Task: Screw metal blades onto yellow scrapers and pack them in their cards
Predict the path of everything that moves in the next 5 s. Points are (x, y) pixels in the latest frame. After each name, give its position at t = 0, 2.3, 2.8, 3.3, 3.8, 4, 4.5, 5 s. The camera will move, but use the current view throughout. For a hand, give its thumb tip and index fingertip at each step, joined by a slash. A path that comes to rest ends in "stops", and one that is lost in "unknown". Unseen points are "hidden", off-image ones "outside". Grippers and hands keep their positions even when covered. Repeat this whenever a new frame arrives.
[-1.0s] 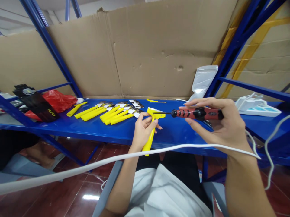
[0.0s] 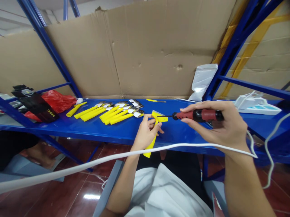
red and black screwdriver: (196, 115) (193, 114) (193, 115) (193, 116) (193, 116) (193, 115) (193, 115) (190, 114)

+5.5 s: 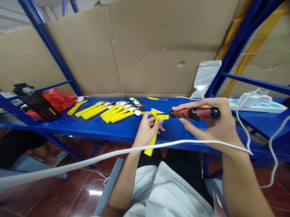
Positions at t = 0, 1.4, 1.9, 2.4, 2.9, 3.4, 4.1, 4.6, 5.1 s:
yellow scraper with metal blade: (155, 128) (155, 128) (155, 129) (155, 127) (152, 102) (145, 103) (152, 105) (165, 101) (168, 99)
red and black screwdriver: (192, 113) hidden hidden (194, 111) (230, 93) (183, 113) (182, 115) stops
left hand: (166, 118)/(155, 117) (166, 118)/(155, 116) (166, 118)/(156, 116) (166, 118)/(154, 115) (162, 94)/(147, 92) (152, 91)/(146, 91) (156, 91)/(150, 89) (176, 103)/(170, 96) (174, 106)/(176, 98)

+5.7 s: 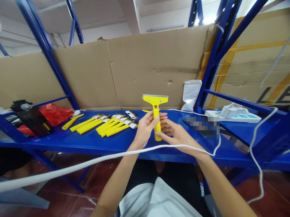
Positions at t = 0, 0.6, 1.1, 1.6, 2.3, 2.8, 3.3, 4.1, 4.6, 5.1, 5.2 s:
yellow scraper with metal blade: (156, 115) (164, 104) (178, 99) (180, 99) (188, 100) (197, 105) (193, 105) (194, 107) (189, 110) (186, 112) (186, 112)
black and white packaging card: (132, 115) (132, 115) (132, 115) (133, 115) (135, 112) (162, 113) (169, 115) (169, 114) (165, 110) (161, 114) (160, 114)
left hand: (161, 117)/(161, 110) (146, 112)/(148, 109) (132, 114)/(132, 113) (135, 117)/(131, 114) (139, 113)/(136, 111) (158, 122)/(159, 110) (163, 123)/(164, 111) (160, 117)/(162, 113) (163, 119)/(158, 112) (167, 122)/(163, 124) (165, 120)/(160, 125)
right hand: (155, 134)/(155, 127) (164, 123)/(167, 117) (174, 113)/(175, 112) (177, 110)/(176, 110) (184, 107)/(186, 104) (197, 103)/(195, 100) (192, 105)/(193, 103) (188, 107)/(196, 102) (183, 110)/(190, 102) (179, 113)/(186, 107) (178, 113)/(185, 108)

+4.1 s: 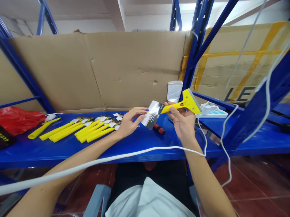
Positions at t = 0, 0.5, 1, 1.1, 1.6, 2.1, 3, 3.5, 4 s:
yellow scraper with metal blade: (176, 107) (172, 109) (168, 111) (169, 111) (169, 111) (166, 113) (165, 113) (157, 107) (147, 115)
black and white packaging card: (153, 115) (149, 110) (145, 115) (145, 115) (144, 114) (144, 115) (151, 115) (147, 113) (149, 118)
left hand: (145, 117)/(147, 113) (148, 119)/(144, 112) (151, 123)/(149, 124) (149, 120)/(146, 125) (141, 120)/(143, 117) (139, 121)/(144, 115) (145, 116)/(143, 115) (142, 113)/(140, 114) (146, 121)/(148, 117)
right hand: (170, 106)/(177, 102) (165, 109)/(172, 101) (162, 113)/(169, 107) (161, 113)/(168, 107) (163, 112)/(170, 106) (161, 115)/(168, 109) (158, 113)/(161, 112) (175, 102)/(172, 103) (166, 109)/(164, 107)

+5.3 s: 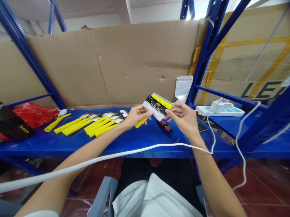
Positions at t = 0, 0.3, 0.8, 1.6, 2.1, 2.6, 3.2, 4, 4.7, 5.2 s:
yellow scraper with metal blade: (153, 110) (153, 110) (155, 112) (153, 111) (153, 112) (149, 109) (146, 109) (144, 105) (140, 112) (138, 119)
black and white packaging card: (157, 108) (156, 108) (156, 110) (161, 105) (160, 106) (158, 104) (152, 106) (148, 101) (147, 100) (149, 106)
left hand: (155, 113)/(153, 110) (155, 112)/(151, 116) (155, 114)/(149, 121) (153, 114)/(149, 118) (153, 114)/(149, 116) (149, 112)/(150, 107) (147, 112)/(148, 108) (146, 107)/(143, 113) (143, 98)/(143, 111) (146, 112)/(143, 118)
right hand: (164, 110)/(171, 106) (164, 111)/(170, 105) (156, 122)/(162, 107) (165, 109)/(169, 108) (168, 107)/(171, 109) (169, 107)/(168, 107) (167, 110)/(166, 107) (162, 115)/(161, 115) (162, 115)/(162, 109) (160, 116)/(161, 108)

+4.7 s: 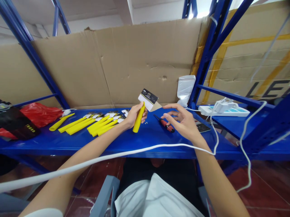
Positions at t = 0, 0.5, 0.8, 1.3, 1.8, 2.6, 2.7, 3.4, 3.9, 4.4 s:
yellow scraper with metal blade: (142, 112) (140, 118) (142, 122) (146, 122) (138, 116) (69, 119) (69, 119) (69, 123) stops
black and white packaging card: (149, 99) (151, 106) (154, 110) (157, 113) (151, 104) (81, 113) (81, 114) stops
yellow scraper without blade: (61, 121) (61, 121) (61, 121) (61, 121) (61, 121) hidden hidden hidden (90, 93) (147, 91)
left hand: (145, 98)/(145, 111) (148, 112)/(145, 118) (150, 117)/(148, 125) (149, 117)/(155, 123) (150, 105)/(146, 113) (86, 110)/(79, 116) (86, 111)/(78, 117) unknown
right hand: (164, 115)/(164, 109) (162, 116)/(163, 108) (159, 119)/(162, 107) (163, 113)/(166, 113) (166, 111)/(168, 110) (163, 113)/(167, 116) (163, 113)/(167, 117) (162, 114)/(166, 118) stops

